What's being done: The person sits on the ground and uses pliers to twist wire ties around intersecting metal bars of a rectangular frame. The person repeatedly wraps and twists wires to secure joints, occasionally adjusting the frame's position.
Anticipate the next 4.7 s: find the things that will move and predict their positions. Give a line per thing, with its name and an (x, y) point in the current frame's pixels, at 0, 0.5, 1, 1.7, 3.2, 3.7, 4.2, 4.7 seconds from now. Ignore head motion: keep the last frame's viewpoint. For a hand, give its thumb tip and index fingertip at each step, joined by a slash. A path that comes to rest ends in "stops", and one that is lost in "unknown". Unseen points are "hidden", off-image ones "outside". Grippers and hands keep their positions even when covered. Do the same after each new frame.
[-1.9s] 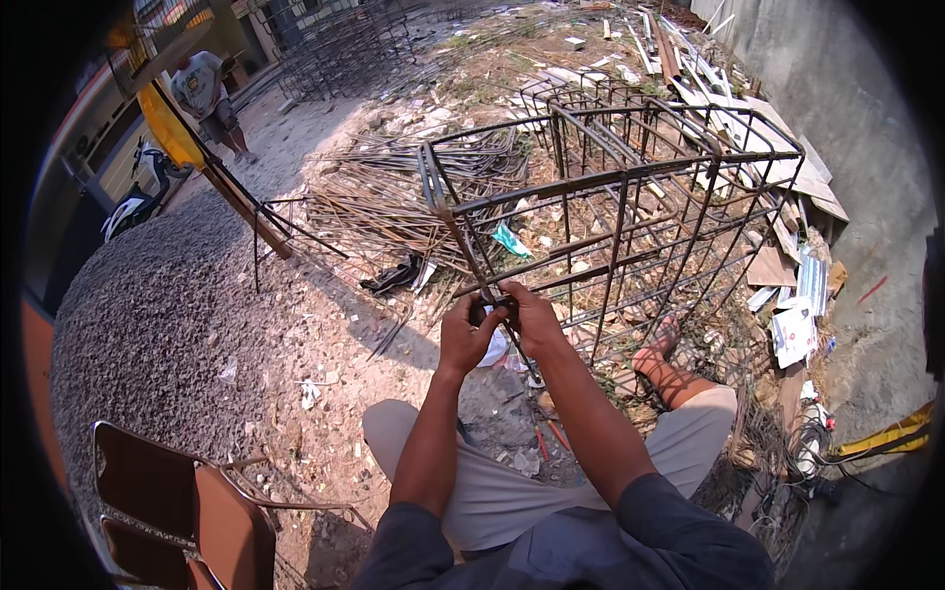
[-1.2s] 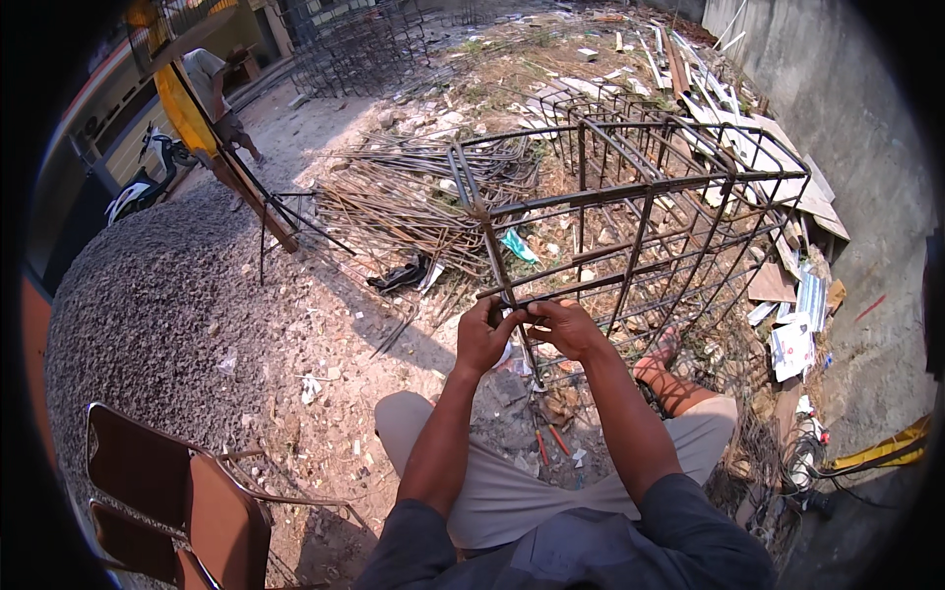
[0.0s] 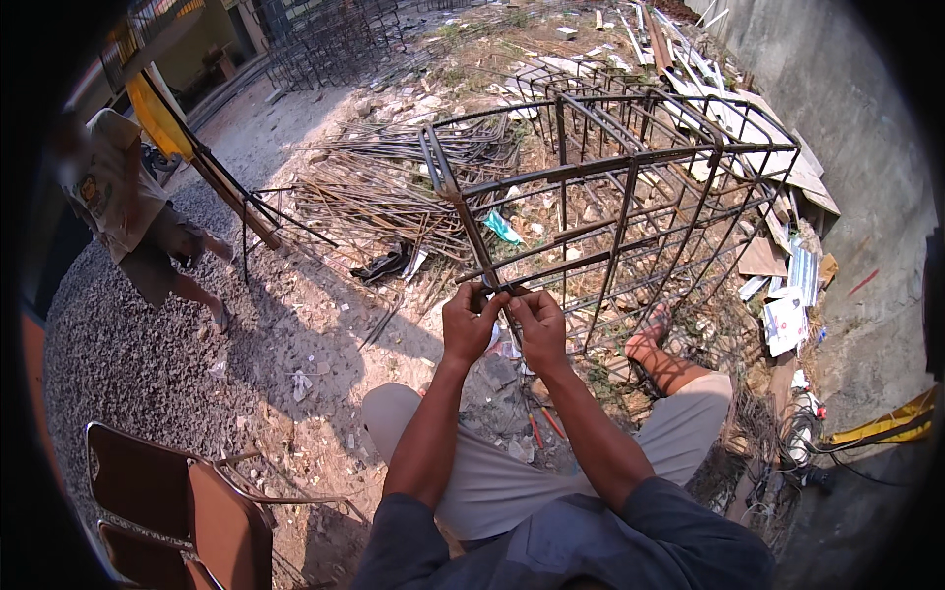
thin tie wire: (503, 298) (503, 305) (504, 309) (508, 320) (508, 297) (502, 289) stops
left hand: (504, 297)/(490, 291) (502, 301)/(489, 290) (503, 300)/(491, 290) (500, 299)/(489, 287) (502, 282)/(488, 279) (504, 284)/(488, 279) (499, 284)/(486, 282) (469, 277)/(495, 270)
right hand: (515, 299)/(517, 304) (510, 314)/(515, 319) (512, 313)/(517, 317) (516, 329)/(523, 335) (514, 287)/(504, 275) (508, 268)/(498, 274) (513, 286)/(514, 289) (512, 281)/(513, 286)

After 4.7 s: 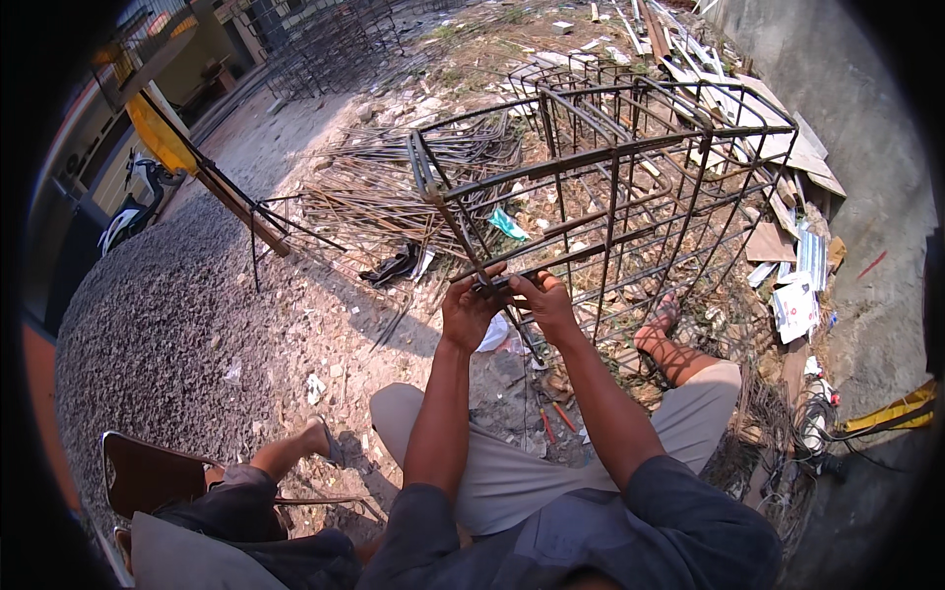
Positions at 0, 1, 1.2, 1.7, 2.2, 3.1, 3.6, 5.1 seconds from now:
orange-handled pliers: (552, 413) (552, 413) (552, 413) (552, 413) (552, 413) (551, 382) (584, 343) (567, 295)
thin tie wire: (502, 289) (516, 282) (532, 284) (526, 312) (508, 295) (508, 295) (508, 295) (520, 289)
left hand: (471, 274)/(497, 266) (501, 274)/(512, 274) (503, 274)/(515, 274) (497, 277)/(510, 274) (483, 281)/(502, 277) (481, 275)/(504, 274) (484, 267)/(507, 266) (489, 270)/(510, 270)
right hand: (514, 276)/(515, 281) (522, 286)/(533, 289) (540, 278)/(548, 283) (537, 306)/(531, 317) (558, 422)/(570, 418) (541, 387)/(554, 402) (588, 369)/(587, 368) (600, 322)/(601, 292)

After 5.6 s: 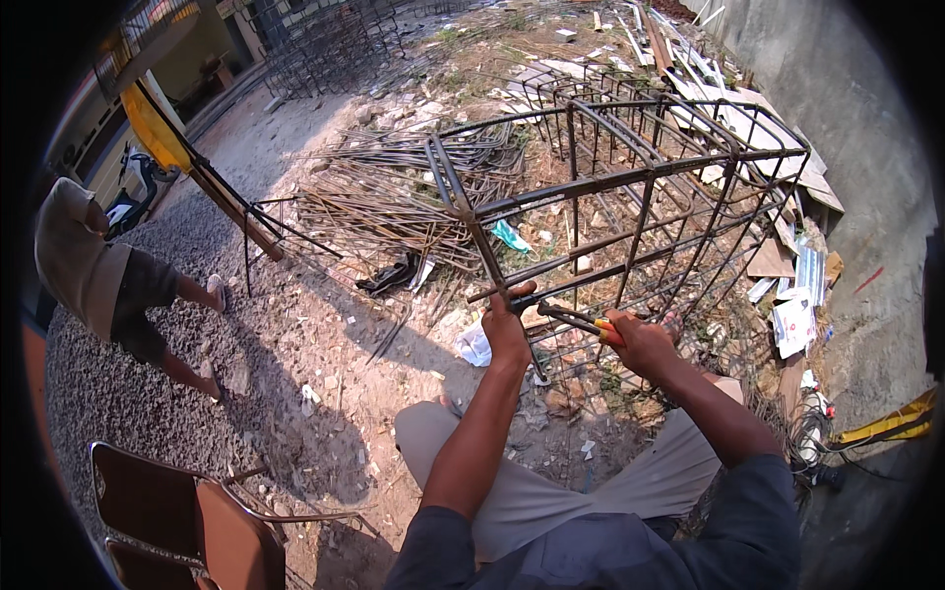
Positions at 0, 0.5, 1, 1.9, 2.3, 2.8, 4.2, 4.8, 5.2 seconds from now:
orange-handled pliers: (588, 323) (571, 370) (569, 366) (577, 329) (564, 367) (567, 349) (574, 334) (570, 348) (578, 322)
right hand: (602, 342)/(607, 324) (574, 408)/(568, 387) (596, 393)/(578, 412) (595, 343)/(600, 325) (585, 374)/(555, 404) (575, 379)/(592, 341) (583, 358)/(588, 344) (583, 381)/(598, 345) (600, 342)/(607, 323)

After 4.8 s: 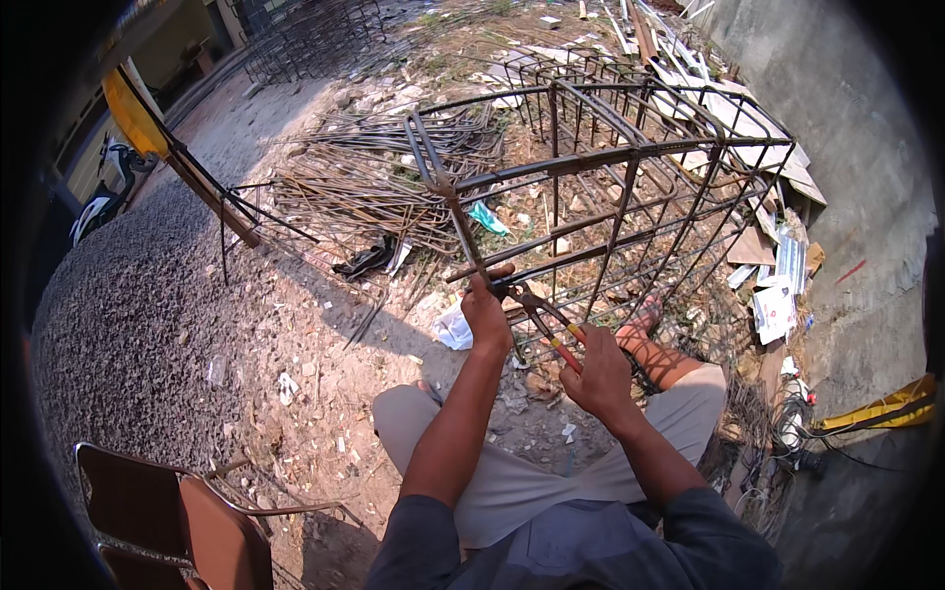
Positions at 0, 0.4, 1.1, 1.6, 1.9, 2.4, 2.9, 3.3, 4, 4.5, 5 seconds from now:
orange-handled pliers: (552, 329) (559, 304) (545, 324) (533, 352) (534, 349) (538, 338) (535, 343) (534, 333) (549, 369) (547, 386) (540, 410)
thin tie wire: (511, 291) (511, 289) (506, 290) (520, 397) (553, 422) hidden hidden hidden (563, 419) (580, 405) (576, 347)
left hand: (469, 269)/(502, 271) (463, 271)/(499, 270) (461, 276)/(499, 271) (472, 287)/(502, 280) (518, 285)/(506, 281) (528, 288)/(505, 288) (506, 285)/(503, 281) (466, 281)/(498, 272) (466, 282)/(492, 275) (502, 279)/(488, 272) (501, 276)/(502, 262)
right hand: (565, 363)/(580, 327) (582, 323)/(589, 304) (555, 344)/(558, 341) (546, 369)/(525, 377) (530, 401)/(534, 371) (542, 376)/(551, 350) (530, 374)/(529, 384) (540, 371)/(557, 343) (538, 394)/(534, 387) (564, 380)/(567, 383) (577, 354)/(573, 343)

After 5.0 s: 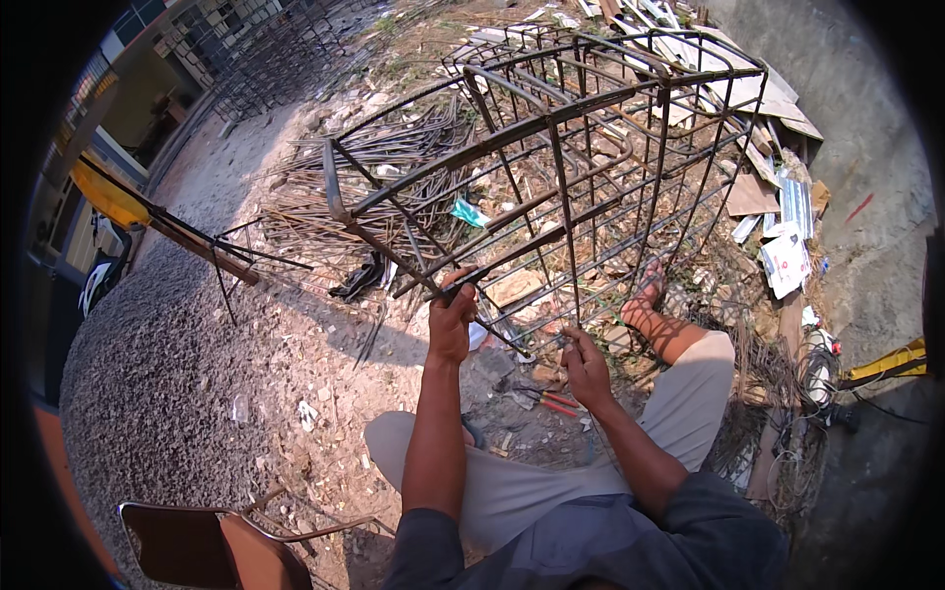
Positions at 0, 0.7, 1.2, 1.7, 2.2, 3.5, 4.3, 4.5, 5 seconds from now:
thin tie wire: (569, 339) (522, 272) (508, 263) (512, 263) (522, 257) (496, 275) (518, 271) (510, 271) (508, 280)
left hand: (469, 285)/(470, 267) (476, 287)/(474, 276) (486, 315)/(470, 310) (508, 273)/(494, 245) (514, 274)/(516, 250) (488, 278)/(492, 255) (510, 261)/(505, 268) (503, 255)/(498, 262) (507, 270)/(499, 258)
right hand: (570, 346)/(565, 335) (538, 270)/(529, 260) (515, 250)/(518, 250) (515, 251)/(513, 248) (539, 237)/(515, 246) (497, 282)/(508, 270) (515, 278)/(517, 284) (506, 279)/(509, 286) (511, 288)/(509, 282)

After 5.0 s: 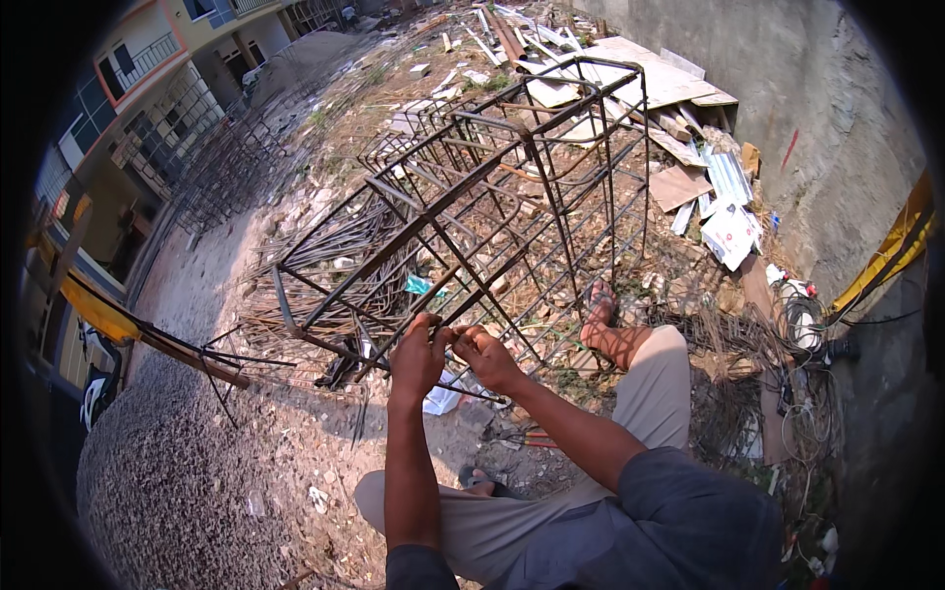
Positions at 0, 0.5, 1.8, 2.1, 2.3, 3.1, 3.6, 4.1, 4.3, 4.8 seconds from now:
thin tie wire: (449, 338) (450, 343) (449, 322) (447, 321) (444, 324) (446, 329) (467, 340) (455, 309) (478, 307) (461, 336)
right hand: (453, 344)/(452, 339) (455, 337)/(456, 342) (457, 315)/(445, 299) (455, 293)/(450, 297) (446, 304)/(451, 302) (447, 320)/(453, 315) (472, 346)/(478, 352) (459, 307)/(465, 306) (479, 311)/(485, 313) (459, 340)/(468, 351)

